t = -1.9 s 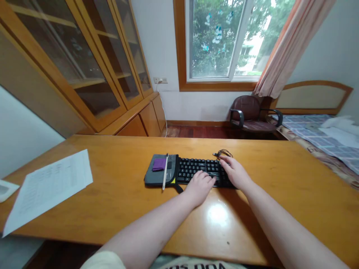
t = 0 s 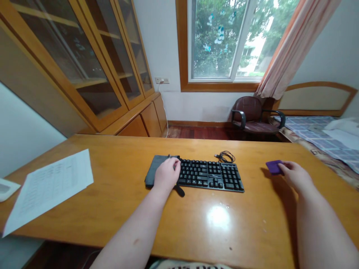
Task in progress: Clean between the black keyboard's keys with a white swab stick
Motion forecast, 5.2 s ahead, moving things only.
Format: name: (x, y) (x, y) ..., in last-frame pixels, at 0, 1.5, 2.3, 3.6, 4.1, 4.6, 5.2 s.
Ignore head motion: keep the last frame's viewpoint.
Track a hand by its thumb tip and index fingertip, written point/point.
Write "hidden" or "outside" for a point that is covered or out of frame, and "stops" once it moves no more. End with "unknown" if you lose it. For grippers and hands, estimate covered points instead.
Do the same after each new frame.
white swab stick brush: (169, 157) (173, 166) (243, 167) (246, 178) stops
dark gray cleaning cloth with loop: (156, 172) (156, 172) (156, 172) (156, 172) (166, 171) (170, 172) (206, 185)
black wire keycap puller: hidden hidden hidden (215, 188) (253, 178) stops
left hand: (179, 163)/(180, 164) (174, 161)/(174, 162) (173, 162)/(170, 163) (207, 188)/(206, 177) (157, 162)/(154, 160) (162, 163)/(161, 161) (195, 176)/(193, 171)

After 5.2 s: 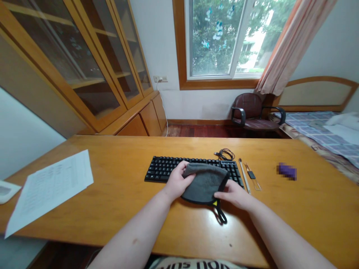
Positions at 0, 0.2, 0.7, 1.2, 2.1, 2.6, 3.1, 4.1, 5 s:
small purple cloth: (288, 172) (288, 172) (288, 172) (288, 172) (309, 178) (259, 152) (253, 153) (274, 152) (274, 152)
dark gray cleaning cloth with loop: (204, 184) (209, 179) (272, 176) (272, 178) (295, 173) stops
left hand: (194, 174)/(192, 170) (199, 176)/(197, 168) (200, 180)/(203, 179) (199, 179)/(202, 180) (199, 179)/(203, 180) (198, 179)/(202, 179) (200, 180)/(203, 181) (199, 178)/(202, 179) (198, 178)/(201, 174)
right hand: (216, 197)/(208, 187) (222, 179)/(218, 174) (284, 171)/(284, 170) (287, 168)/(285, 166) (299, 173)/(302, 174) (259, 149)/(262, 146) (251, 157)/(250, 152) (247, 169)/(248, 162) (241, 166)/(241, 161)

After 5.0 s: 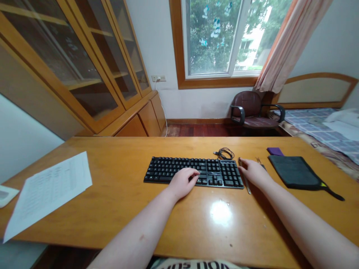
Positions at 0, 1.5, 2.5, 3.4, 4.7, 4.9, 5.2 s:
white swab stick brush: (245, 176) (205, 161) (228, 160) (240, 154) (239, 190) (239, 199) (242, 190)
left hand: (198, 178)/(201, 174) (209, 189)/(211, 175) (208, 189)/(211, 175) unknown
right hand: (241, 165)/(241, 160) (206, 162)/(203, 162) (232, 161)/(229, 163) (249, 156)/(245, 157) (238, 185)/(235, 179) (237, 192)/(234, 187) (246, 193)/(238, 187)

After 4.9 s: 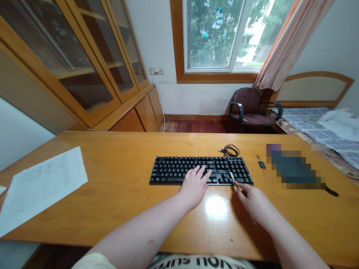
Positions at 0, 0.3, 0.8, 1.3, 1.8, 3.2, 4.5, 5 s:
white swab stick brush: (242, 196) (246, 187) (237, 180) (232, 172) (227, 172) (234, 199) (280, 198) (274, 191)
right hand: (237, 188)/(233, 183) (246, 190)/(238, 183) (239, 182)/(230, 176) (240, 172)/(229, 170) (224, 171)/(221, 165) (228, 192)/(224, 188) (281, 199)/(273, 197) (280, 195)/(272, 192)

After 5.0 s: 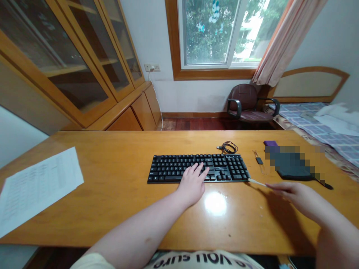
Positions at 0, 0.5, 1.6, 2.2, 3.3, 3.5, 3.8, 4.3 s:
white swab stick brush: (271, 187) (258, 162) (265, 182) (199, 170) (195, 153) (194, 154) (190, 154) (186, 153)
left hand: (203, 183)/(209, 169) (203, 181)/(207, 167) (201, 178)/(206, 166) (199, 169)/(203, 170) (196, 154)/(200, 154) (195, 154)/(199, 154) (193, 154)/(196, 154) (190, 154)/(191, 155)
right hand: (277, 190)/(269, 188) (258, 162)/(253, 157) (259, 181)/(255, 178) (209, 182)/(208, 178) (214, 174)/(212, 177) (214, 173)/(210, 170) (211, 175)/(211, 163) (211, 173)/(212, 170)

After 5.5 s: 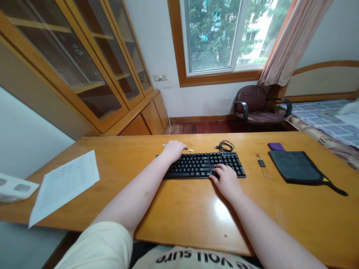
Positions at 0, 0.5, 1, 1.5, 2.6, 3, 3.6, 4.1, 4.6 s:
white swab stick brush: (178, 147) (187, 143) (189, 143) (203, 141) (173, 140) (171, 144) (174, 143) (175, 144) (178, 149)
left hand: (183, 149)/(187, 150) (188, 147)/(190, 151) (188, 143)/(191, 148) (204, 145)/(207, 150) (176, 142)/(179, 146) (172, 147)/(175, 152) (174, 146)/(177, 150) (175, 149)/(177, 151) (180, 149)/(185, 151)

